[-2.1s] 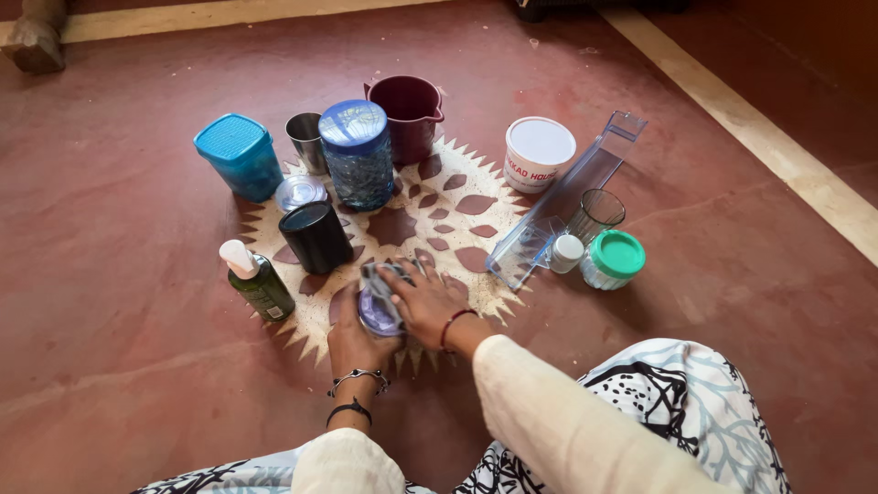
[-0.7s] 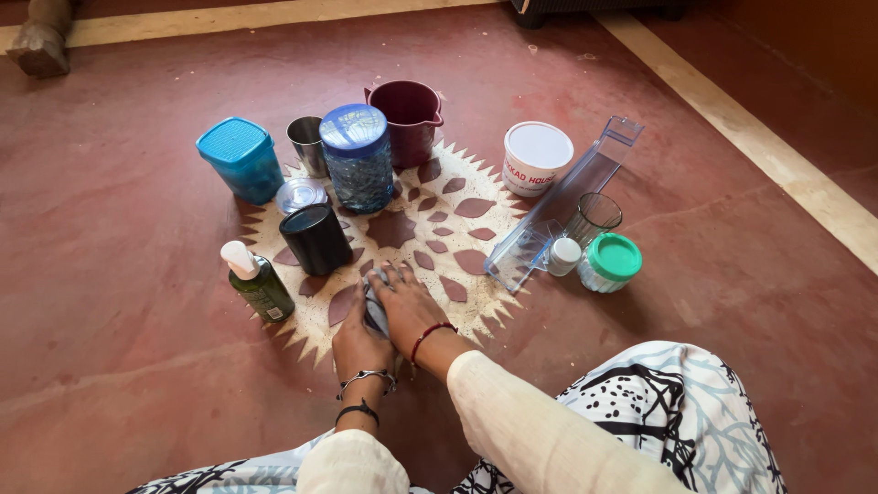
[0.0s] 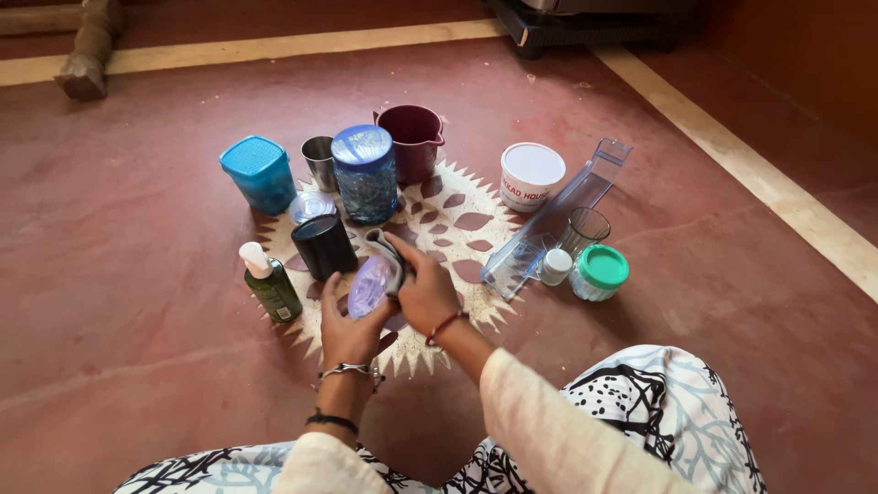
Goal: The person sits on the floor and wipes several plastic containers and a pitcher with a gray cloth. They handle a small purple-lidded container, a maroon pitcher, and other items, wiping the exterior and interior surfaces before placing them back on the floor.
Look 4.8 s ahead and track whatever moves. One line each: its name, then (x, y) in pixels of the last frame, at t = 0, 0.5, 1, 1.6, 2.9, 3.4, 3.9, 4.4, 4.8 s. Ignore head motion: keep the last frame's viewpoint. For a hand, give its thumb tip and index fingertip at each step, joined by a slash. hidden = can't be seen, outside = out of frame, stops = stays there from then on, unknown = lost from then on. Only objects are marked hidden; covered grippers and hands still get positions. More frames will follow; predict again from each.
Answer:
small purple-lidded container: (370, 287) (354, 291) (366, 285) (380, 279) (374, 289) (340, 271) (365, 278) (348, 307) (347, 311)
gray cloth: (388, 261) (346, 253) (359, 268) (394, 236) (388, 242) (373, 275) (371, 228) (336, 274) (346, 300)
left hand: (395, 300)/(341, 277) (342, 261)/(350, 249) (333, 262)/(361, 252) (366, 257)/(322, 236) (357, 259)/(322, 265) (325, 254)/(325, 250) (315, 248)/(353, 242) (258, 266)/(334, 249) (274, 240)/(355, 252)
right hand: (408, 273)/(389, 238) (369, 261)/(346, 231) (368, 292)/(355, 254) (406, 235)/(386, 248) (401, 239)/(380, 258) (356, 302)/(388, 261) (377, 230)/(364, 225) (319, 316)/(307, 284) (319, 292)/(338, 309)

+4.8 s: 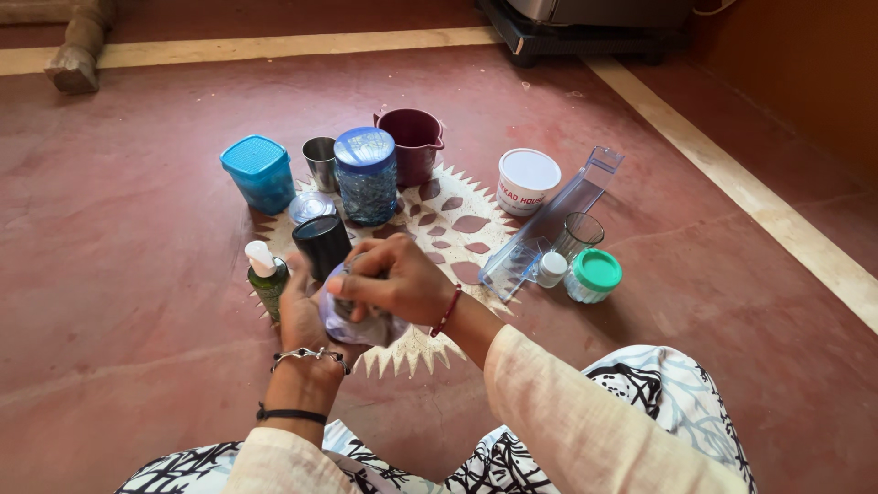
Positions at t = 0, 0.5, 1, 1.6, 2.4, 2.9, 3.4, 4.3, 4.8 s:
small purple-lidded container: (359, 310) (368, 313) (378, 291) (360, 286) (352, 276) (390, 286) (433, 252) (464, 219) (466, 216)
gray cloth: (354, 299) (374, 276) (400, 253) (389, 333) (398, 289) (383, 382) stops
left hand: (288, 239)/(368, 252) (333, 247)/(360, 259) (353, 248)/(367, 263) (327, 241)/(344, 250) (334, 238)/(334, 244) (374, 252)/(380, 249) (421, 237)/(420, 231) (455, 209)/(450, 204) (458, 206)/(453, 202)
right hand: (336, 291)/(353, 308) (362, 281)/(366, 265) (404, 253)/(383, 251) (381, 243)/(339, 281) (394, 302)/(399, 293) (420, 299)/(412, 305) (464, 256)/(447, 238) (482, 218)/(477, 214) (482, 214)/(479, 208)

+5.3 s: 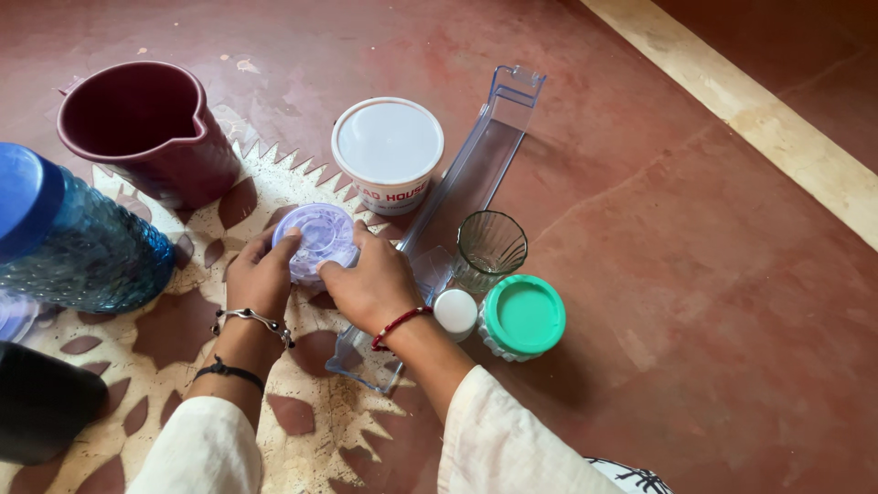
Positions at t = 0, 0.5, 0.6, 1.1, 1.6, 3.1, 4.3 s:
maroon pitcher: (151, 134) (151, 134) (151, 134) (151, 134) (140, 133) outside outside
left hand: (294, 233)/(289, 228) (252, 251)/(240, 246) (226, 242)/(216, 226) (166, 202)/(120, 129) (180, 215)/(182, 187) outside outside
right hand: (324, 266)/(366, 220) (306, 265)/(317, 266) (282, 256)/(285, 244) (176, 216)/(144, 150) (194, 231)/(171, 201) outside outside

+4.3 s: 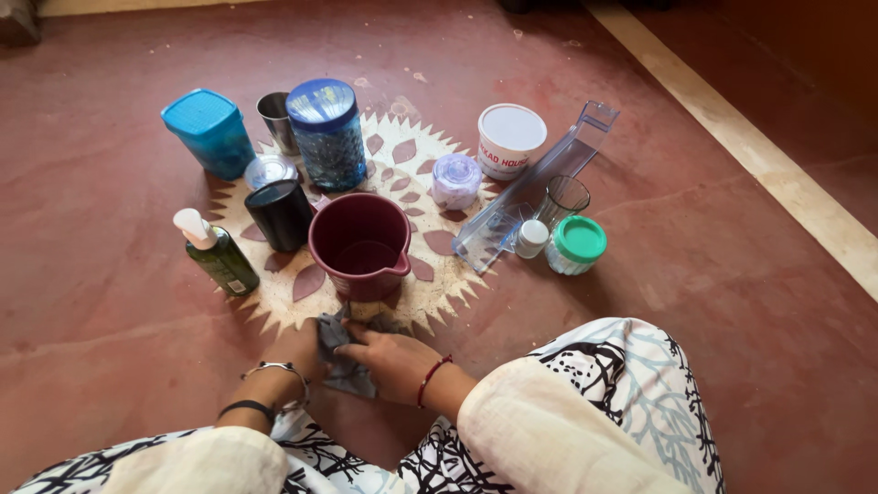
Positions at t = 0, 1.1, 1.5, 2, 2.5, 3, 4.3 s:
gray cloth: (346, 354) (340, 305) (380, 234) (335, 207) (288, 178) (177, 218) (342, 276)
maroon pitcher: (361, 246) (361, 246) (361, 246) (359, 247) (250, 196) (198, 189) (328, 267)
left hand: (325, 370)/(310, 331) (321, 288)/(331, 273) (321, 264)/(321, 255) (321, 250)/(309, 267) (170, 164)/(214, 159) (49, 164)/(125, 140) (265, 234)/(308, 253)
right hand: (376, 373)/(335, 352) (362, 332)/(356, 288) (389, 284)/(381, 242) (352, 253)/(351, 230) (313, 267)/(261, 204) (236, 275)/(177, 232) (366, 353)/(323, 307)

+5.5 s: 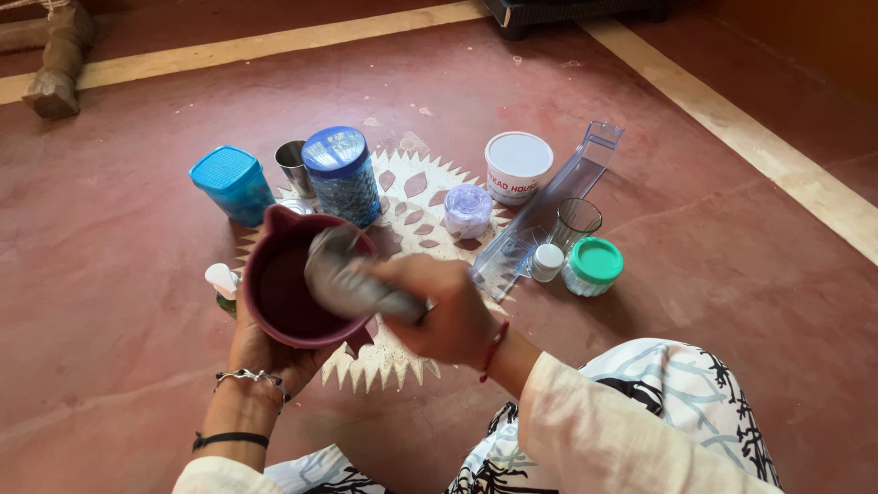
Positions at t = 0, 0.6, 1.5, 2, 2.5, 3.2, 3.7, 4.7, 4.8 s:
gray cloth: (350, 279) (363, 298) (341, 338) (384, 290) (378, 291) (378, 288) (394, 290) hidden hidden
maroon pitcher: (309, 284) (316, 290) (351, 338) (344, 345) (351, 344) (359, 378) (355, 343) (373, 319) (369, 318)
left hand: (246, 239)/(312, 230) (244, 288)/(302, 286) (316, 317)/(321, 293) (301, 309)/(313, 283) (309, 301)/(316, 280) (319, 303)/(323, 280) (323, 282)/(331, 278) (350, 290)/(364, 269) (343, 290)/(359, 268)
right hand: (393, 306)/(372, 272) (378, 326)/(368, 296) (354, 347)/(344, 338) (429, 258)/(419, 245) (404, 287)/(401, 262) (375, 305)/(369, 283) (385, 312)/(388, 297) (380, 359)/(382, 360) (352, 356)/(353, 357)

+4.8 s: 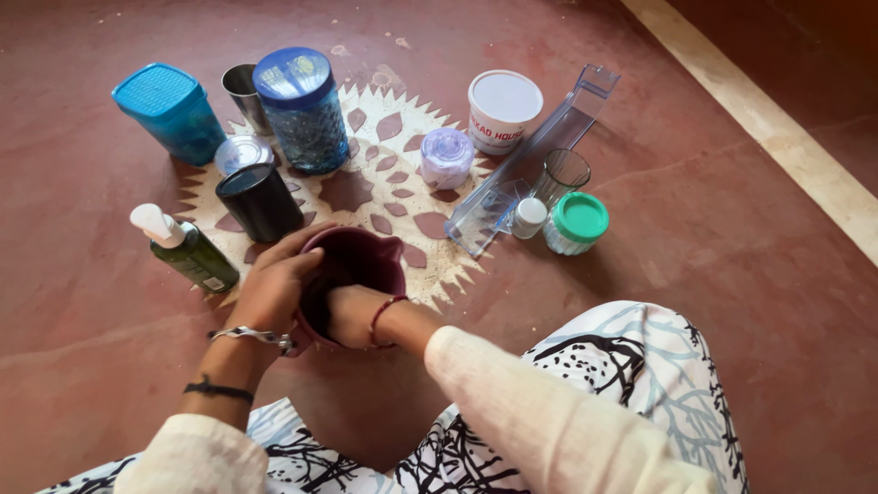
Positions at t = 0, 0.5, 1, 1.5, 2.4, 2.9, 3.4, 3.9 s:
gray cloth: hidden (321, 334) (359, 234) (375, 244) (397, 255) (318, 278) (314, 227) (301, 233)
maroon pitcher: (348, 285) (329, 290) (337, 298) (343, 301) (317, 279) (353, 275) (342, 290) (342, 294)
left hand: (317, 252)/(335, 226) (276, 257)/(299, 234) (272, 274)/(288, 267) (271, 244)/(293, 252) (352, 275)/(352, 273) (299, 252)/(323, 248) (282, 238)/(323, 242) (297, 250)/(322, 243)
right hand: (326, 323)/(326, 324) (341, 327)/(290, 310) (394, 255)/(385, 240) (392, 247)/(388, 250) (402, 244)/(393, 244) (353, 351)/(328, 322) (318, 288)/(313, 244) (306, 241)/(308, 208)

